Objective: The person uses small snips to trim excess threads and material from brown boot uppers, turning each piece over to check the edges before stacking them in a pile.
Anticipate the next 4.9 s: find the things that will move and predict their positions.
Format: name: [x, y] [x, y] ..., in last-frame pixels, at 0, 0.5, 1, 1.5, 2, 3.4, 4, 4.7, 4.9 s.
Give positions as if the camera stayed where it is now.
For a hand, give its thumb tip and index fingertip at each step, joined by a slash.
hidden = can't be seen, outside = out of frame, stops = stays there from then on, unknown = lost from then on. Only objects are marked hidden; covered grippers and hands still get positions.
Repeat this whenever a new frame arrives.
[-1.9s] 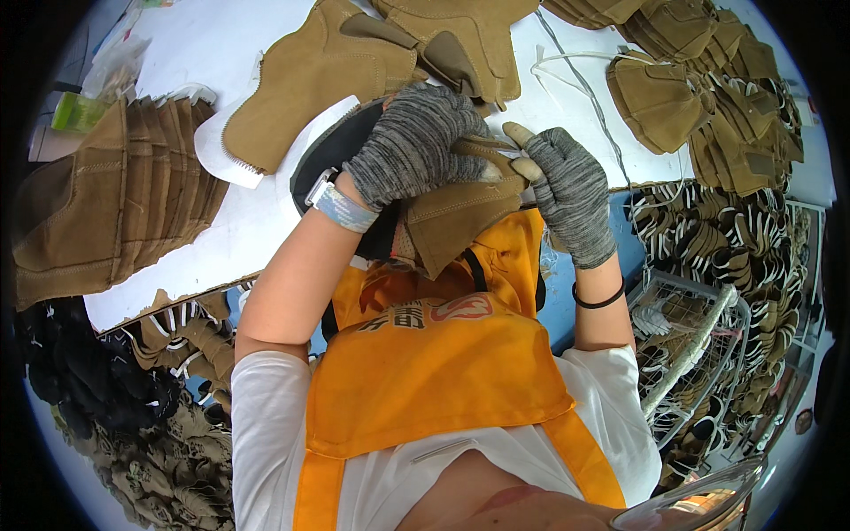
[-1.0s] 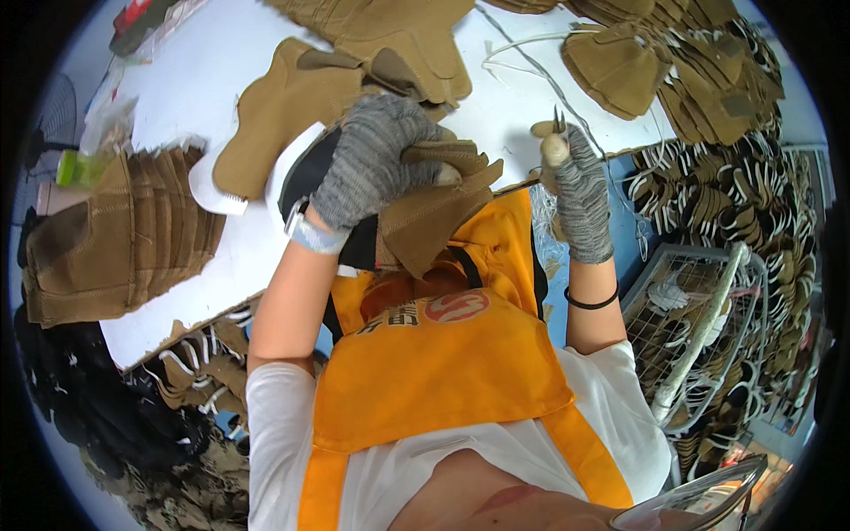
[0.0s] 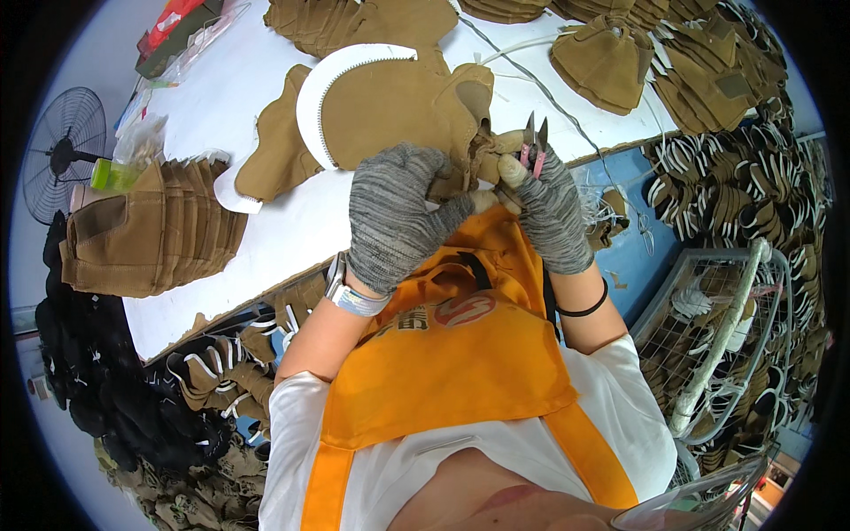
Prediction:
pink-handled snips: [534, 143] [544, 140] [493, 138] [671, 142] [525, 161] [493, 172] [476, 158] [583, 134] [550, 177]
brown boot upper with white toe edge: [396, 113] [399, 113] [398, 110] [399, 111] [403, 111] [410, 116] [405, 115] [417, 119] [421, 122]
left hand: [472, 199]/[445, 173] [398, 123]/[415, 139] [439, 141]/[446, 125] [403, 125]/[425, 113] [459, 156]/[460, 136] [444, 144]/[461, 135] [439, 142]/[460, 132] [454, 156]/[466, 138] [457, 159]/[469, 139]
right hand: [502, 158]/[499, 153] [520, 152]/[511, 146] [492, 139]/[485, 108] [650, 123]/[645, 117] [503, 171]/[509, 156] [490, 181]/[497, 163] [476, 168]/[482, 155] [575, 149]/[563, 145] [531, 171]/[541, 165]

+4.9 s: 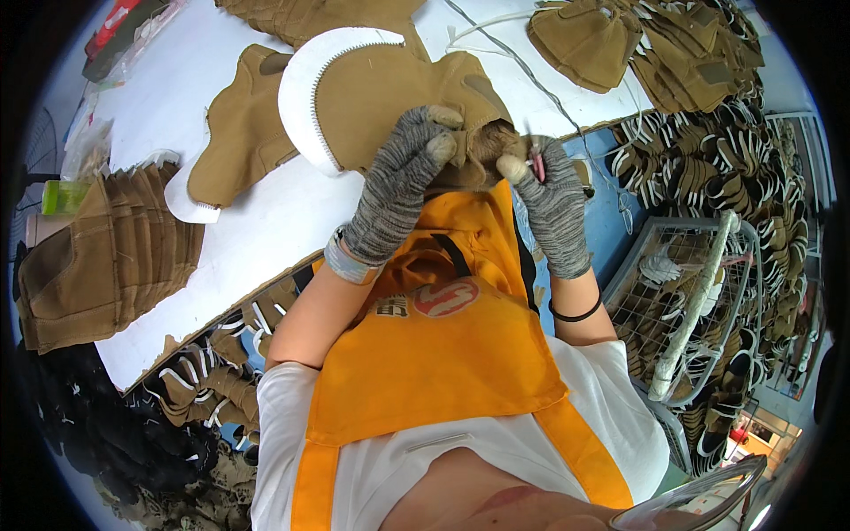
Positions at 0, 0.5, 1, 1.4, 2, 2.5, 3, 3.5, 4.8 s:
pink-handled snips: [538, 162] [550, 153] [547, 147] [532, 147] [542, 152] [543, 153] [539, 154] [542, 157] [499, 150]
brown boot upper with white toe edge: [398, 104] [402, 120] [403, 113] [379, 122] [400, 120] [399, 122] [397, 122] [403, 119] [405, 99]
left hand: [445, 145]/[455, 123] [142, 189]/[159, 141] unknown
right hand: [520, 156]/[527, 148] [525, 156]/[520, 165] [529, 152]/[515, 161] [513, 154]/[505, 166] [522, 158]/[511, 166] [516, 161]/[510, 161] [517, 159]/[504, 165] [519, 163]/[509, 161] [496, 148]/[500, 142]

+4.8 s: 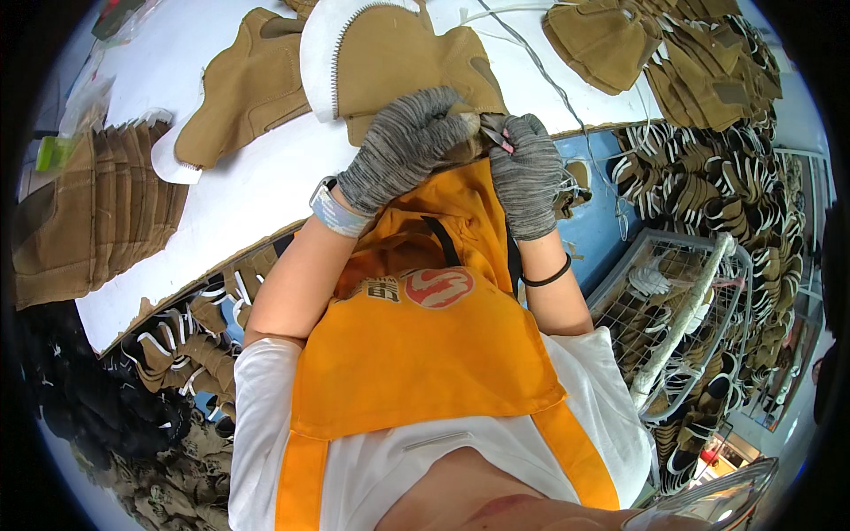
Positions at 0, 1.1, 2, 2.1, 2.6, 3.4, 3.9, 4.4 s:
pink-handled snips: [498, 137] [529, 91] [506, 103] [501, 120] [446, 139] [464, 141] [475, 148] [544, 127]
brown boot upper with white toe edge: [405, 73] [378, 97] [366, 73] [367, 73] [368, 71] [374, 68] [387, 78] [392, 77]
left hand: [460, 152]/[471, 120] [383, 219]/[375, 201] [392, 160]/[376, 97] [383, 149]/[381, 103] [395, 157]/[393, 122] [416, 149]/[407, 122] [428, 165]/[427, 140] [433, 166]/[428, 143]
right hand: [496, 135]/[501, 129] [506, 100]/[484, 92] [456, 117]/[456, 77] [453, 124]/[454, 86] [461, 133]/[444, 103] [448, 158]/[470, 145] [467, 166]/[480, 157] [528, 148]/[515, 146]

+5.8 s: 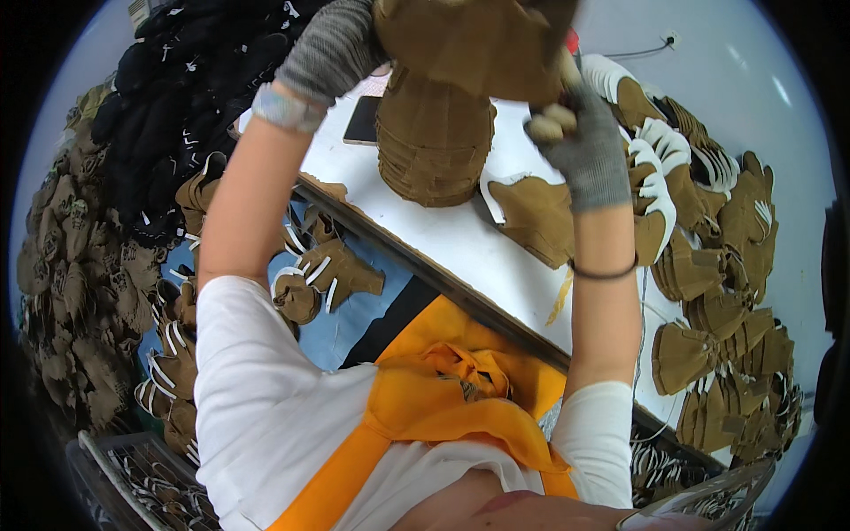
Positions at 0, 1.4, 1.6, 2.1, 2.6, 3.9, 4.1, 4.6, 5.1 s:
pink-handled snips: hidden hidden [612, 327] [588, 355] [614, 349] hidden hidden hidden hidden
brown boot upper with white toe edge: [471, 42] [457, 79] stops
brown boot upper with white toe edge: [534, 215] [534, 215] [534, 215] [534, 215] [548, 235] [549, 269] [541, 263] [530, 260] [559, 246]
left hand: [413, 18]/outside [463, 143]/[418, 56] [465, 222]/[428, 158] [486, 235]/[482, 217] [531, 224]/[526, 215] [533, 254]/[532, 228] [530, 251]/[523, 220] [532, 322]/[529, 286] [549, 262]/[555, 251]
right hand: [569, 72]/[563, 72] [543, 249]/[535, 240] [602, 318]/[599, 317] [581, 343]/[587, 341] [603, 339]/[598, 333] [598, 317]/[577, 312] [581, 316]/[564, 320] [569, 325]/[563, 316] [575, 296]/[560, 292]

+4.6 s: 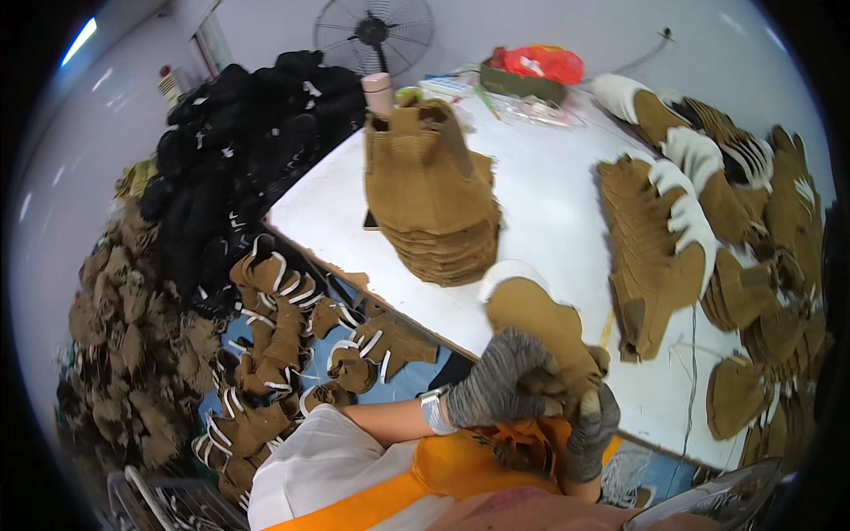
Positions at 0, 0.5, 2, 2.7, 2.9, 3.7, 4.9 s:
pink-handled snips: hidden hidden [634, 387] [633, 348] [645, 345] hidden hidden
brown boot upper with white toe edge: [545, 332] [573, 313] [568, 319] [568, 329] [569, 308] [582, 319] [540, 247]
left hand: [548, 398]/[540, 362] [563, 333]/[568, 320] [557, 306]/[566, 307] [542, 334]/[539, 311] [513, 325]/[512, 302] [554, 287]/[569, 285] [533, 275]/[533, 259]
right hand: [590, 397]/[587, 385] [594, 366]/[580, 362] [609, 371]/[617, 363] [607, 353]/[613, 336] [628, 358]/[620, 344] [656, 343]/[650, 324] [656, 442]/[668, 432]

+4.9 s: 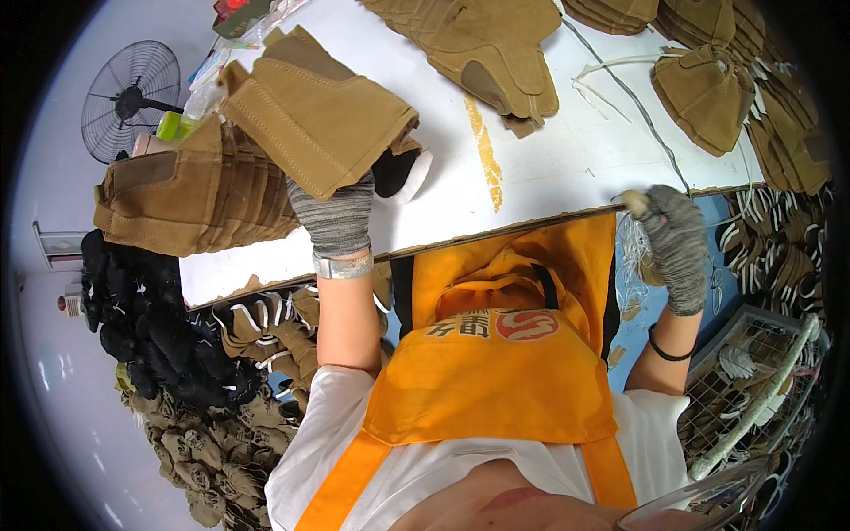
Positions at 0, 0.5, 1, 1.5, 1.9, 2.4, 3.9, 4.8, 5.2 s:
pink-handled snips: hidden [505, 214] [524, 145] [539, 142] [551, 140] [567, 138] hidden hidden hidden
brown boot upper with white toe edge: [325, 119] [370, 188] [400, 144] [414, 149] [412, 148] [416, 154] [486, 89] [451, 77] [406, 114]
left hand: [342, 147]/[327, 136] [311, 166]/[337, 137] [293, 178]/[323, 146] [327, 152]/[348, 123] [335, 161]/[345, 121] [342, 165]/[369, 125] [371, 341]/[369, 324] [311, 173]/[303, 125] [267, 161]/[337, 98]
right hand: [638, 203]/[646, 181] [496, 225]/[483, 208] [501, 140]/[485, 119] [486, 143]/[472, 137] [488, 132]/[470, 131] [520, 146]/[517, 147] [572, 97]/[568, 86] [510, 147]/[510, 117] [570, 119]/[563, 99]

